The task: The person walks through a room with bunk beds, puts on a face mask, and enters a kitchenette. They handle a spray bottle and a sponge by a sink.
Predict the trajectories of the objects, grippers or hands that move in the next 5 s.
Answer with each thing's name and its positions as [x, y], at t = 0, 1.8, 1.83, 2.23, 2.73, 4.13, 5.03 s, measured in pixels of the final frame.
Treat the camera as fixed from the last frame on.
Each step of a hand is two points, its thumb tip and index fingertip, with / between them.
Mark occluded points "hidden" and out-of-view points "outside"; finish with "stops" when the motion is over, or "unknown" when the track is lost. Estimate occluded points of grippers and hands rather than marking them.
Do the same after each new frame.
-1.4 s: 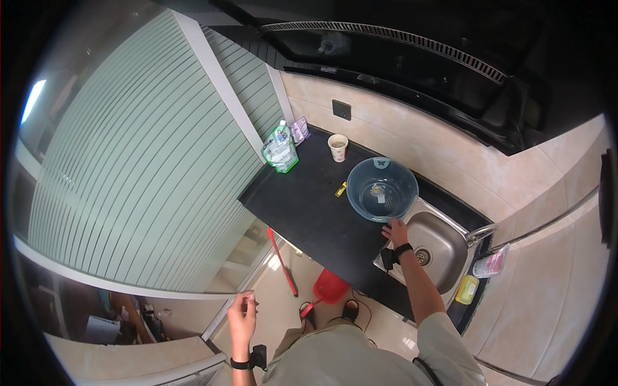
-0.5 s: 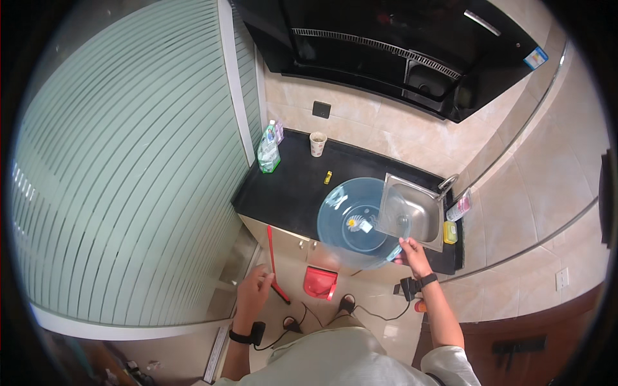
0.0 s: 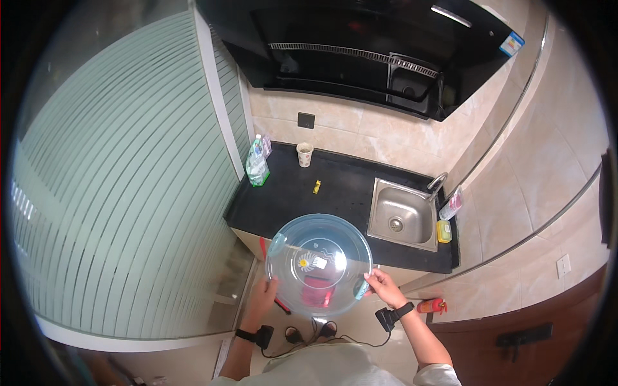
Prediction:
translucent blue plastic basin: [319, 264] [288, 182] stops
red broom: [267, 265] [267, 265] [267, 265] [267, 265] [267, 265] [254, 253] [254, 255]
left hand: [273, 276]/[275, 280] [287, 206]/[286, 213] [290, 206]/[288, 214] [292, 206]/[289, 207] [261, 234]/[260, 235] [242, 234]/[239, 234] [236, 248]/[229, 242]
right hand: [366, 272]/[363, 277] [399, 342]/[399, 339] [400, 341]/[400, 338] [401, 335]/[399, 331] [383, 314]/[382, 310] [322, 303]/[334, 297] [328, 307]/[342, 300]

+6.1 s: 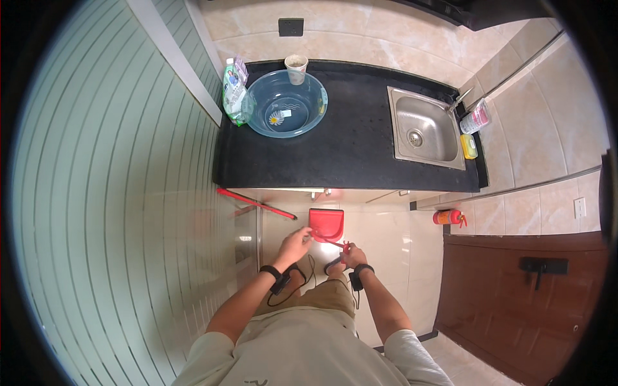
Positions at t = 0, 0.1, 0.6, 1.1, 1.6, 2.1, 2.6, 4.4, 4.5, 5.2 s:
red long-handled dustpan: [326, 225] [329, 225] [328, 226] [326, 230] [305, 245] [281, 243] [278, 230] stops
left hand: [312, 236]/[310, 226] [325, 245]/[323, 234] [346, 251]/[338, 240] [324, 246]/[318, 235] [297, 260]/[292, 256] [269, 261]/[265, 256] [267, 254]/[258, 245] [297, 213]/[294, 212] [302, 212]/[298, 211] [385, 170]/[382, 164]
right hand: [340, 251]/[347, 245] [338, 254]/[347, 248] [374, 254]/[376, 247] [402, 259]/[404, 252] [382, 261]/[383, 253] [381, 267]/[383, 259] [384, 274]/[385, 267] [418, 247]/[417, 246] [418, 248]/[417, 247] [419, 286]/[418, 286]

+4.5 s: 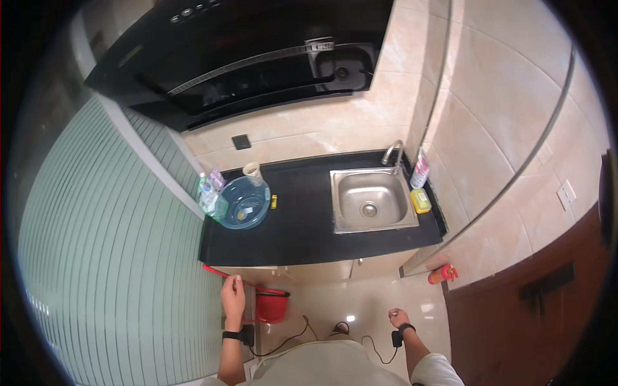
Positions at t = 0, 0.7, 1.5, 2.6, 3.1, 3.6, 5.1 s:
left hand: [237, 276]/[238, 276] [296, 243]/[296, 240] [219, 225]/[215, 219] [214, 212]/[205, 209] [211, 226]/[203, 220] [225, 224]/[227, 232] [375, 222]/[374, 202]
right hand: [389, 310]/[388, 310] [398, 347]/[398, 347] [379, 294]/[382, 291] [382, 300]/[382, 301] [377, 289]/[380, 287] [382, 299]/[383, 296] [532, 242]/[529, 218]

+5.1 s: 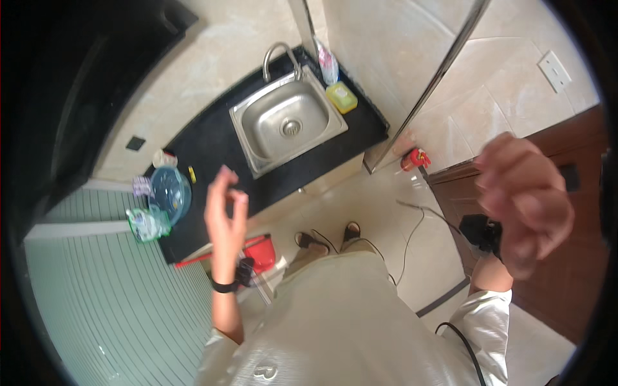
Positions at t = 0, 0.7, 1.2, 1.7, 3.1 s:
left hand: [236, 195]/[222, 172] [162, 281]/[127, 221] [191, 255]/[147, 216] [193, 239]/[153, 201] [218, 224]/[206, 199]
right hand: [503, 258]/[500, 206] [503, 349]/[480, 332] [491, 287]/[487, 278] [480, 269]/[490, 266] [518, 97]/[502, 38]

